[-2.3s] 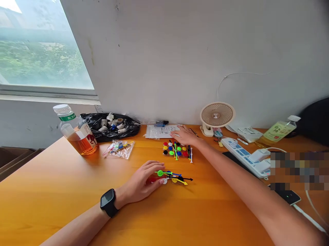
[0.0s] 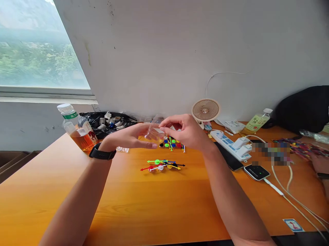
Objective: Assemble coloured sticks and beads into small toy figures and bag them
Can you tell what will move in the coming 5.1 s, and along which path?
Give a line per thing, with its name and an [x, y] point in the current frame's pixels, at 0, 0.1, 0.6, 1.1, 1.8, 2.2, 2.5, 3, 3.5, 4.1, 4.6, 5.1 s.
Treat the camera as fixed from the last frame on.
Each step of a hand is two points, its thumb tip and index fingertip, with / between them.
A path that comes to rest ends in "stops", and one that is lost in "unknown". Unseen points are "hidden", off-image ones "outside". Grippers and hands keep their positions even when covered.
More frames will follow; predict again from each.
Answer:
clear zip bag: [156, 130] [157, 128] [155, 134] [165, 140] [159, 129] [146, 127] [146, 129] [145, 131] [149, 133] [143, 140] [140, 140] [140, 141]
green plastic arrow stick: [157, 162] [157, 162] [157, 162] [157, 162] [157, 162] [157, 162] [156, 163] [150, 145] [161, 125] [136, 147] [132, 147] [132, 147]
blue plastic arrow stick: [165, 161] [165, 161] [165, 161] [165, 161] [165, 161] [165, 161] [165, 161] [165, 161] [165, 161] [165, 161] [160, 161] [167, 131]
left hand: [158, 147]/[167, 131] [157, 141]/[164, 131] [159, 141]/[156, 143] [163, 147]/[170, 133] [156, 135]/[169, 113] [143, 135]/[147, 117] [148, 138]/[151, 122] [146, 139]/[150, 122] [149, 142]/[158, 123] [148, 146]/[157, 129] [147, 145]/[153, 130] [146, 146]/[154, 131]
right hand: [163, 128]/[161, 130] [164, 126]/[162, 127] [159, 144]/[150, 138] [154, 162]/[142, 141] [160, 115]/[151, 125] [163, 156]/[166, 154] [166, 162]/[167, 161] [157, 143]/[159, 143] [169, 123]/[168, 122] [164, 133]/[164, 135] [165, 166]/[167, 162] [169, 133]/[168, 135]

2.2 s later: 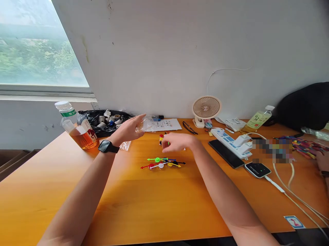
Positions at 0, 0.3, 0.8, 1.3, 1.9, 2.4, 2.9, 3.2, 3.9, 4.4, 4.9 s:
clear zip bag: [145, 125] [145, 127] [145, 128] [149, 130] [143, 137] [140, 138] [140, 138] [143, 138] [146, 139] [135, 137] [138, 139]
green plastic arrow stick: [157, 160] [156, 161] [150, 143] [161, 122] [135, 145] [132, 144] [132, 145] [135, 146] [139, 147] [127, 144] [130, 145]
blue plastic arrow stick: [165, 160] [165, 160] [165, 160] [165, 160] [165, 160] [161, 159] [167, 128] [162, 135] [154, 135] [140, 135] hidden
left hand: [143, 133]/[146, 115] [147, 136]/[150, 119] [145, 137]/[150, 120] [149, 140]/[158, 121] [148, 144]/[157, 126] [146, 143]/[153, 128] [146, 144]/[154, 128] [149, 146]/[160, 129] [151, 146]/[162, 131] [142, 141]/[150, 128] [146, 143]/[152, 131]
right hand: [163, 153]/[166, 152] [166, 160]/[167, 159] [157, 140]/[159, 141] [169, 121]/[168, 120] [164, 130]/[164, 132] [165, 163]/[167, 160] [169, 130]/[168, 133] [166, 135]/[165, 138] [160, 131]/[161, 132] [161, 136]/[162, 138] [152, 167]/[157, 166]

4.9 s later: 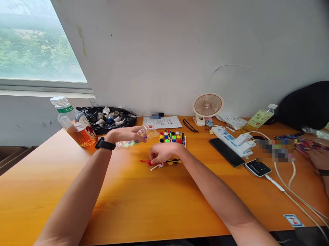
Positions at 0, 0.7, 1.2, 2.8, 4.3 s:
clear zip bag: [138, 136] [141, 135] [145, 136] [137, 135] [159, 132]
red plastic arrow stick: [150, 163] [161, 126] [141, 143] [134, 142] [164, 136]
white plastic arrow stick: [159, 165] [159, 165] [159, 165] [163, 122] [160, 133]
left hand: [147, 141]/[153, 128] [149, 141]/[158, 126] [151, 140]/[158, 133] [146, 138]/[154, 126] [162, 141]/[166, 136]
right hand: [152, 165]/[157, 164] [163, 124]/[164, 126] [156, 125]/[153, 132] [162, 122]/[164, 115] [168, 117]/[166, 116]

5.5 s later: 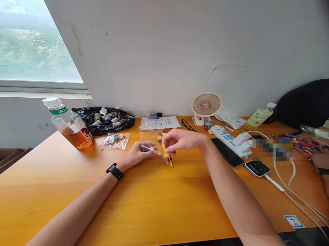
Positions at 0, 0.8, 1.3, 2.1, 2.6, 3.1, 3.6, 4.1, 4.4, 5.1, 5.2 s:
clear zip bag: [152, 145] [153, 147] [153, 148] [154, 151] [154, 154] [156, 155] [157, 173] [163, 179] [158, 178] [156, 174] [156, 171]
green plastic arrow stick: hidden hidden hidden hidden hidden hidden [153, 183] [162, 192] [154, 190] [153, 185] [152, 183]
blue plastic arrow stick: [145, 148] hidden hidden hidden hidden hidden [149, 173] [155, 184] [149, 181] [148, 176] [148, 173]
red plastic arrow stick: hidden hidden hidden hidden hidden hidden [160, 179] [169, 186] [162, 185] [161, 181] [161, 179]
white plastic arrow stick: [152, 149] [154, 152] [154, 152] [155, 155] [155, 161] [155, 168] [156, 175] [163, 184] [156, 181] [155, 177] [155, 175]
yellow and black arrow sticks: [168, 154] [158, 132] [159, 137] [160, 150] [159, 156] [158, 158] [161, 172] [167, 178] [161, 176] [159, 172] [159, 170]
left hand: [158, 153]/[156, 147] [162, 156]/[161, 147] [162, 156]/[161, 147] [164, 159]/[161, 154] [161, 151]/[162, 147] [159, 146]/[159, 150] [158, 153]/[157, 147] [160, 153]/[158, 154] [155, 147]/[155, 155] [157, 154]/[155, 152] [155, 151]/[154, 150]
right hand: [165, 160]/[167, 156] [158, 131]/[161, 131] [160, 134]/[163, 135] [159, 141]/[169, 148] [163, 148]/[161, 152] [164, 142]/[160, 136] [165, 150]/[165, 145] [165, 148]/[164, 147] [161, 153]/[162, 150] stops

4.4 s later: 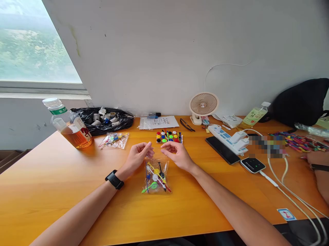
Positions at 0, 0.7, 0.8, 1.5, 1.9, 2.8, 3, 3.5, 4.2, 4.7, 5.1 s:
clear zip bag: [157, 174] [155, 171] [155, 168] [157, 162] [156, 164] [158, 169] [158, 170] [158, 167] [156, 162] [156, 165] [158, 167]
green plastic arrow stick: [153, 186] [152, 181] [151, 179] [154, 173] [153, 175] [155, 180] [155, 181] [156, 178] [153, 171] [154, 175] [155, 178]
blue plastic arrow stick: [148, 178] [147, 173] [147, 170] [149, 166] [148, 168] [150, 173] [150, 174] [150, 172] [148, 165] [149, 168] [150, 170]
red plastic arrow stick: [161, 181] [160, 177] [160, 175] [160, 170] [160, 172] [162, 177] [162, 178] [161, 174] [159, 168] [160, 171] [161, 174]
white plastic arrow stick: [155, 177] [154, 173] [154, 171] [156, 167] [155, 168] [157, 173] [157, 174] [157, 172] [155, 166] [155, 170] [157, 171]
yellow and black arrow sticks: [159, 173] [158, 169] [158, 167] [160, 163] [159, 164] [161, 169] [161, 170] [161, 167] [159, 162] [160, 165] [161, 167]
left hand: [154, 144]/[154, 152] [156, 151]/[154, 150] [154, 149]/[153, 148] [148, 143]/[150, 144] [151, 147]/[150, 144] [156, 150]/[155, 149] [158, 152]/[157, 153] [156, 151]/[155, 154] [148, 147]/[150, 145] [155, 151]/[154, 144] [156, 152]/[153, 153]
right hand: [160, 150]/[161, 148] [161, 151]/[162, 149] [161, 152]/[161, 149] [168, 145]/[164, 145] [163, 147]/[164, 147] [162, 149]/[163, 151] [162, 149]/[163, 152] [163, 149]/[163, 151] [168, 146]/[164, 146] [160, 150]/[161, 151] [161, 150]/[162, 152]

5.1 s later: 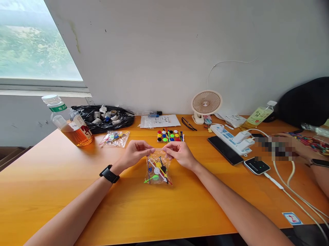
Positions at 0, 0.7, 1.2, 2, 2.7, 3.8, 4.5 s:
clear zip bag: [158, 167] [159, 161] [158, 164] [154, 161] [113, 136] [110, 137] [110, 137]
green plastic arrow stick: [155, 178] [157, 170] [156, 173] [152, 170] hidden hidden hidden
blue plastic arrow stick: [150, 169] [151, 164] [151, 166] [147, 163] hidden hidden hidden
red plastic arrow stick: [161, 174] [163, 165] [161, 169] [158, 165] hidden hidden hidden
white plastic arrow stick: [157, 171] [158, 163] [157, 167] [154, 164] hidden hidden hidden
yellow and black arrow sticks: [161, 167] [162, 160] [161, 163] [158, 161] hidden hidden hidden
left hand: [156, 152]/[153, 152] [151, 148]/[151, 147] [156, 153]/[153, 150] [151, 149]/[149, 151] [118, 140]/[118, 140] [151, 156]/[156, 149] [151, 155]/[154, 149]
right hand: [162, 149]/[163, 152] [169, 147]/[165, 146] [159, 151]/[159, 151] [164, 148]/[162, 149] [163, 155]/[161, 159] [166, 149]/[169, 146] [166, 150]/[168, 146]

